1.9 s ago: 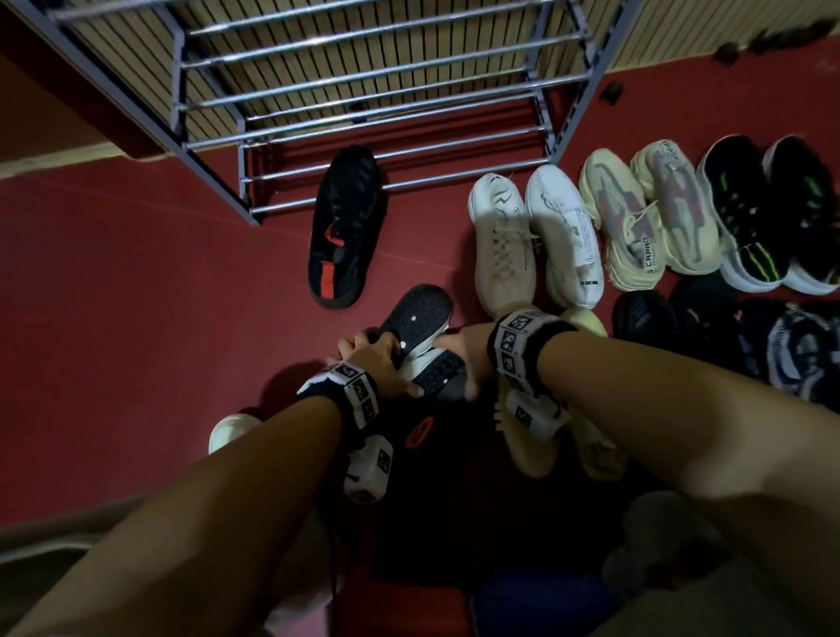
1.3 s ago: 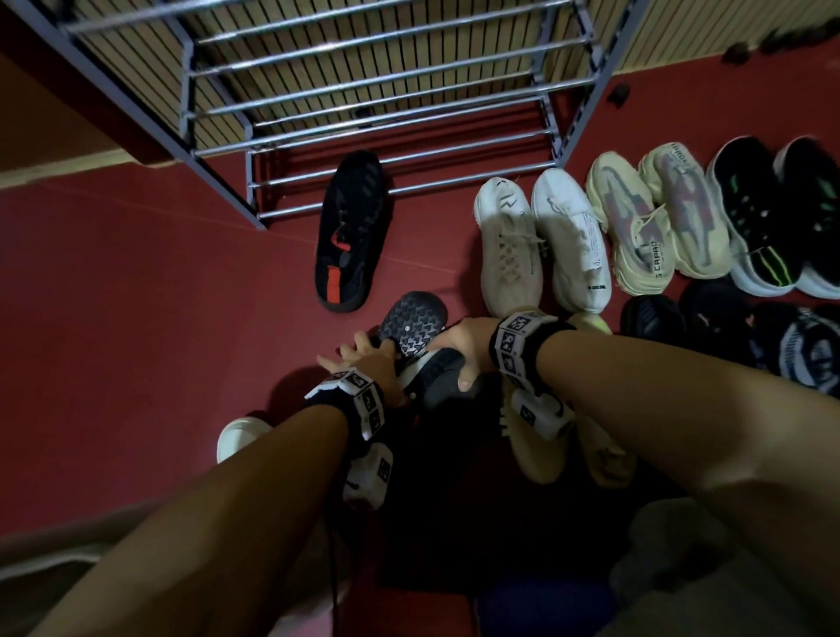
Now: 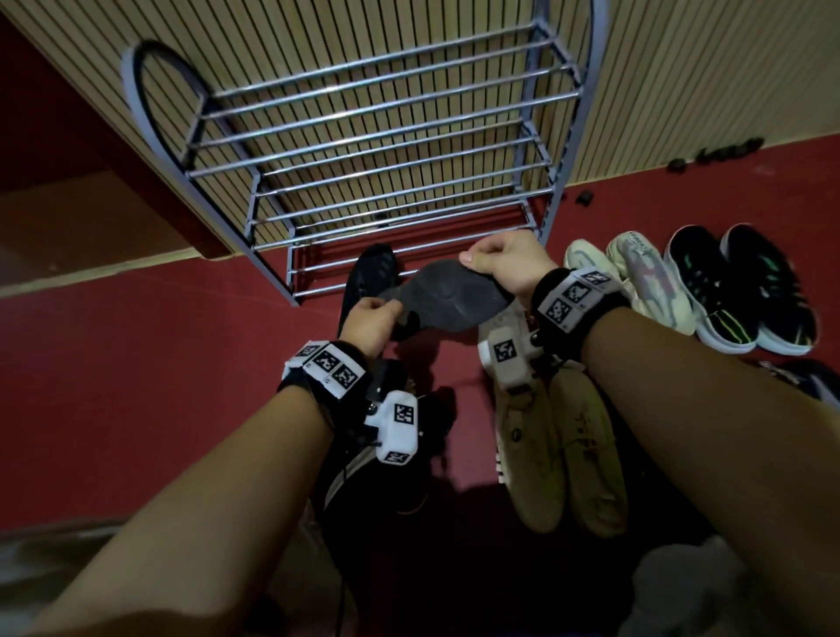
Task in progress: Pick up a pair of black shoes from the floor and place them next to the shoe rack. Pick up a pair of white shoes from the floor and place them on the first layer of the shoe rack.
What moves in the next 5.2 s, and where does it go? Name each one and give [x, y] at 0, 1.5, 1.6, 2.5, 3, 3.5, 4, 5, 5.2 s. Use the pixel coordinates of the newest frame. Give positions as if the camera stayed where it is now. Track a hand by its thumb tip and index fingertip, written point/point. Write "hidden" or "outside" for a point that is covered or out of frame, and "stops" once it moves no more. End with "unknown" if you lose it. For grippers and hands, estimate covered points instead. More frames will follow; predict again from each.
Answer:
black shoe with red heel stripe: [370, 276] [368, 294] [369, 290] [403, 329] [400, 326] [383, 311] stops
black shoe with red accents: [449, 297] [451, 325] [451, 327] [449, 328] [450, 329] [453, 319] stops
white sneaker with green tab: hidden hidden hidden hidden hidden hidden hidden [326, 292] [317, 311]
white sneaker with green tab: hidden hidden hidden [441, 526] [441, 526] [441, 526] [438, 530] [419, 311] [395, 282]
left hand: [406, 304]/[399, 309] [347, 331]/[333, 327] [355, 331]/[351, 329] [376, 373]/[373, 374] [388, 372]/[388, 367] [398, 439]/[402, 417] [390, 462]/[391, 446] [305, 320]/[311, 300] [289, 323]/[303, 313]
right hand: [460, 254]/[467, 263] [460, 341]/[462, 327] [460, 340]/[462, 331] [464, 341]/[468, 328] [453, 346]/[454, 327] [459, 424]/[458, 424] [478, 481]/[469, 455] [454, 311]/[458, 315] [435, 304]/[425, 309]

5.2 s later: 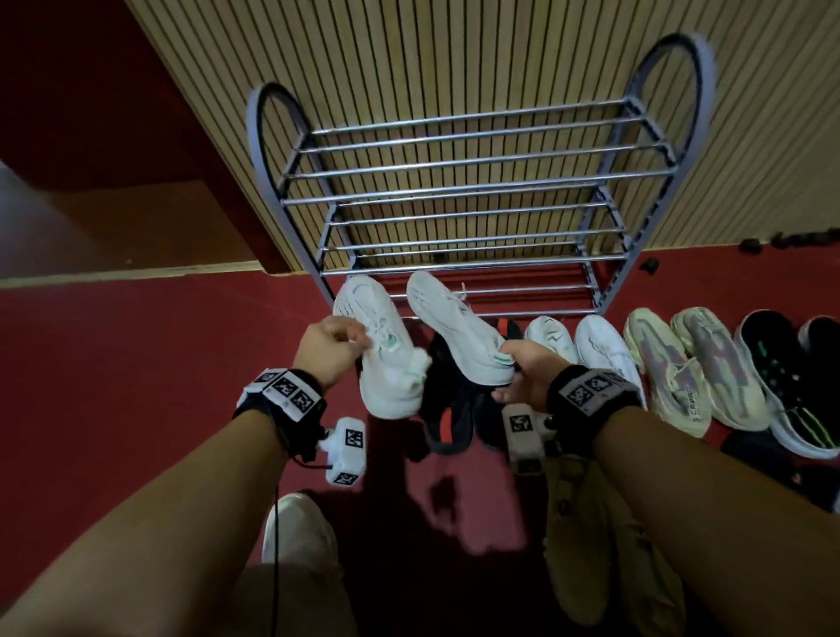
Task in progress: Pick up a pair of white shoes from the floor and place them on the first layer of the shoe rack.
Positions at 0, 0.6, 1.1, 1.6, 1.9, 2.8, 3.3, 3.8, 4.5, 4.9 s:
white sneaker with green tab: [381, 347] [348, 387] [348, 392] [349, 383] [347, 388] [349, 383] [380, 336] [410, 233] [301, 15] [254, 11]
white sneaker with green tab: [459, 328] [399, 388] [392, 396] [388, 403] [389, 403] [393, 390] [451, 334] [525, 229] outside [366, 22]
left hand: [352, 355]/[367, 348] [338, 398]/[333, 382] [340, 394]/[343, 386] [342, 399]/[351, 381] [322, 403]/[323, 415] [342, 413]/[335, 411] [359, 362]/[368, 361] [384, 238]/[390, 240] outside/[276, 2] [212, 18]/outside
right hand: [499, 358]/[488, 361] [409, 399]/[407, 402] [387, 417]/[403, 408] [394, 429]/[392, 420] [403, 426]/[405, 432] [393, 411]/[407, 405] [467, 337]/[468, 317] [556, 213]/[561, 186] outside outside

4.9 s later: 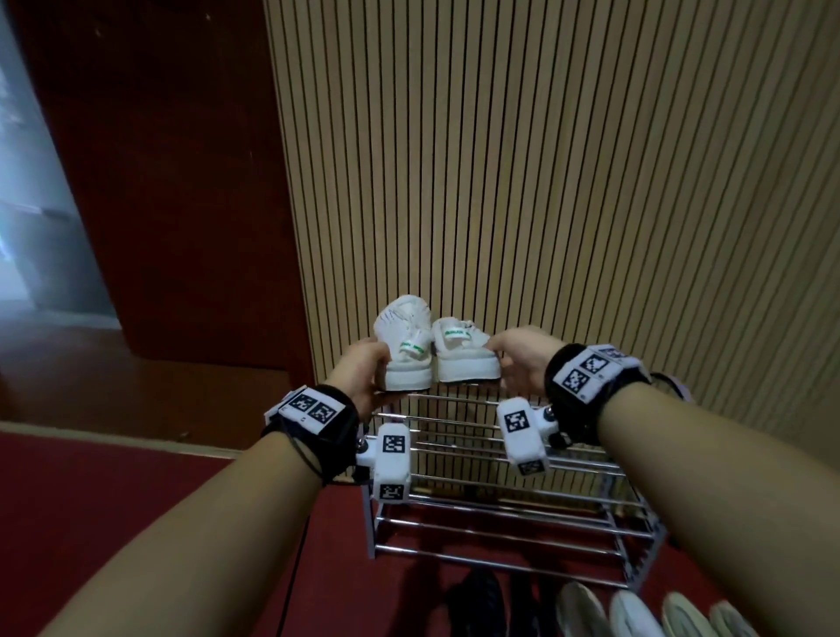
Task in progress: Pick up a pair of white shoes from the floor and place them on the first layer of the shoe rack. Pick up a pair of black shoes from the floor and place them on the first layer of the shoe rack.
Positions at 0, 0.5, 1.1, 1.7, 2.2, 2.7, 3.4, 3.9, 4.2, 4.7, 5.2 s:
black shoe with red heel stripe: [480, 604] [480, 604] [480, 604] [480, 604] [480, 604] [480, 604] [510, 609] [489, 625] [491, 627] [495, 630] outside
black shoe with red accents: [532, 607] hidden hidden hidden hidden hidden outside outside outside outside outside
white sneaker with green tab: [404, 344] [406, 409] [399, 409] [396, 402] [392, 400] [394, 409] stops
white sneaker with green tab: [465, 352] [454, 428] [447, 419] [435, 411] [432, 412] [437, 402] [441, 414] stops
left hand: [394, 363]/[396, 347] [388, 429]/[387, 409] [389, 424]/[391, 410] [404, 442]/[388, 421] [397, 439]/[386, 423] [455, 453]/[453, 424] outside/[482, 618] outside outside outside/[465, 636] [504, 597]/[499, 601]
right hand: [485, 358]/[483, 356] [464, 447]/[471, 435] [441, 428]/[449, 428] [418, 450]/[433, 429] [417, 452]/[429, 436] [460, 484]/[461, 449] outside/[533, 623] outside outside outside [577, 597]/[587, 608]

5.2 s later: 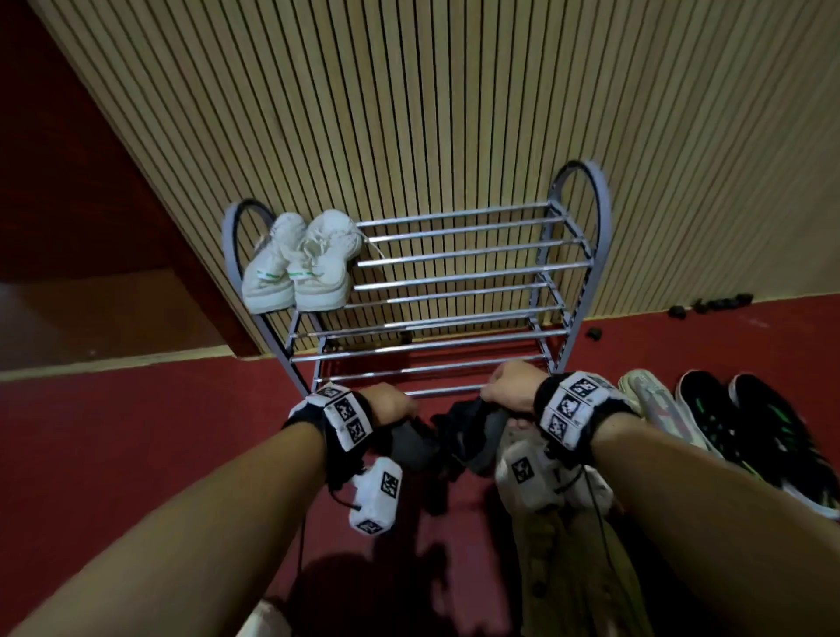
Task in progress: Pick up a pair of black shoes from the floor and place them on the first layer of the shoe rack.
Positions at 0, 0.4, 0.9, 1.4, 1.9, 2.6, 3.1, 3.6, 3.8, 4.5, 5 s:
black shoe with red heel stripe: [409, 443] [373, 354] [368, 245] [404, 236] [392, 245] [391, 242] [392, 244] [390, 246] [390, 248] [389, 254] [393, 238]
black shoe with red accents: [472, 436] [481, 342] [507, 220] [486, 234] [447, 236] [446, 239] [447, 239] [445, 241] [446, 242] [444, 242] [455, 241]
left hand: [417, 413]/[416, 418] [377, 325]/[371, 338] [326, 229]/[344, 255] [386, 241]/[381, 236] [387, 262]/[380, 258] [415, 286]/[389, 262] [418, 284]/[392, 266] [417, 284]/[387, 265] [420, 285]/[385, 266] [383, 263]/[366, 262] [410, 277]/[399, 255]
right hand: [486, 396]/[495, 403] [521, 307]/[509, 315] [558, 238]/[543, 234] [515, 256]/[513, 244] [478, 256]/[469, 243] [469, 265]/[463, 250] [476, 267]/[469, 251] [466, 270]/[461, 255] [464, 271]/[462, 250] [467, 275]/[463, 254] [483, 292]/[483, 269]

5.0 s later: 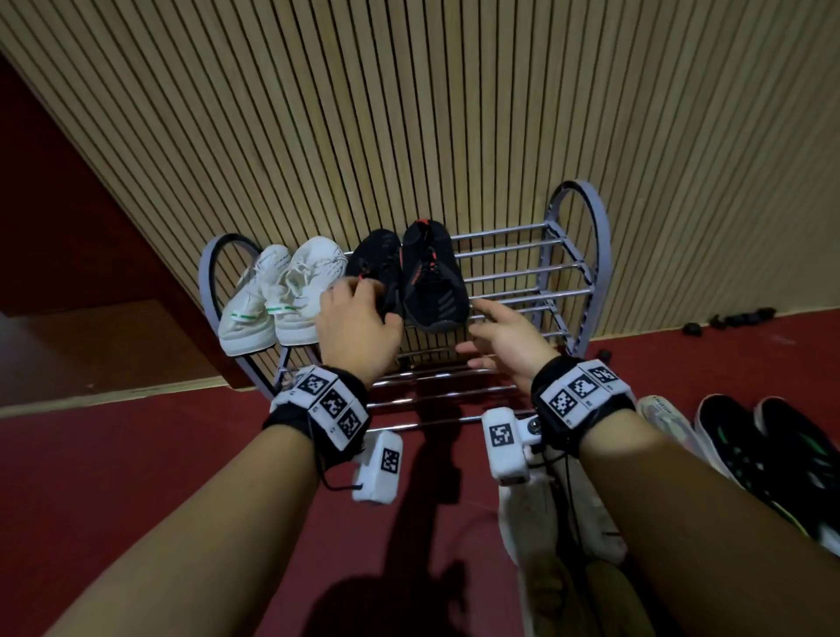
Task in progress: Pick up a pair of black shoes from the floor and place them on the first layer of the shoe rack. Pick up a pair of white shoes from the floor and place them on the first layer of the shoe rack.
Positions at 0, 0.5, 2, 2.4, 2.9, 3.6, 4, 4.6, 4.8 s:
black shoe with red heel stripe: [375, 269] [378, 292] stops
white lace-up sneaker: [528, 523] [528, 523] [516, 477] [506, 468] [506, 469] [489, 365] [490, 248] [500, 255] [498, 258]
white sneaker with black marking: [593, 519] [593, 519] [571, 468] [572, 467] [590, 483] outside [737, 228] [586, 228] [571, 233]
left hand: [389, 314]/[378, 290] [537, 473]/[529, 464] [512, 522]/[503, 526] [488, 497]/[483, 481] [486, 447]/[492, 454] [457, 294]/[455, 328] [455, 234]/[452, 236] [480, 279]/[471, 266] [481, 282]/[472, 268]
right hand: [471, 326]/[472, 299] [583, 440]/[577, 436] [558, 496]/[584, 524] [552, 496]/[570, 521] [565, 448]/[575, 465] [706, 265]/[739, 305] [677, 226]/[650, 244] [594, 258]/[583, 257] [588, 257]/[584, 264]

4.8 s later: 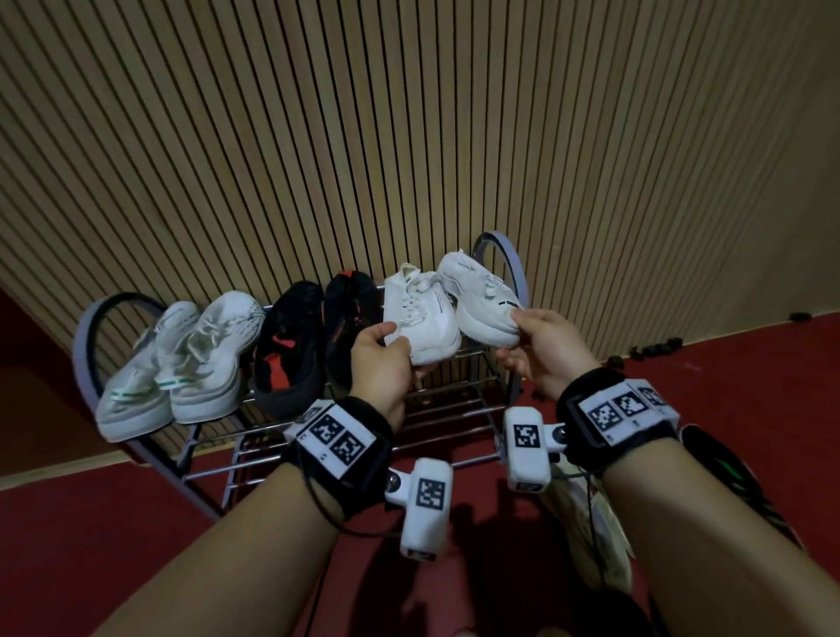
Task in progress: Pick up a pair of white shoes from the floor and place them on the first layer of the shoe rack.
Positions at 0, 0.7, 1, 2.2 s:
left hand: [405, 341]/[396, 325] [445, 384]/[440, 362] [438, 374]/[433, 365] [445, 386]/[436, 366]
right hand: [510, 310]/[508, 315] [481, 348]/[499, 306] [495, 352]/[501, 313] [502, 368]/[500, 325]

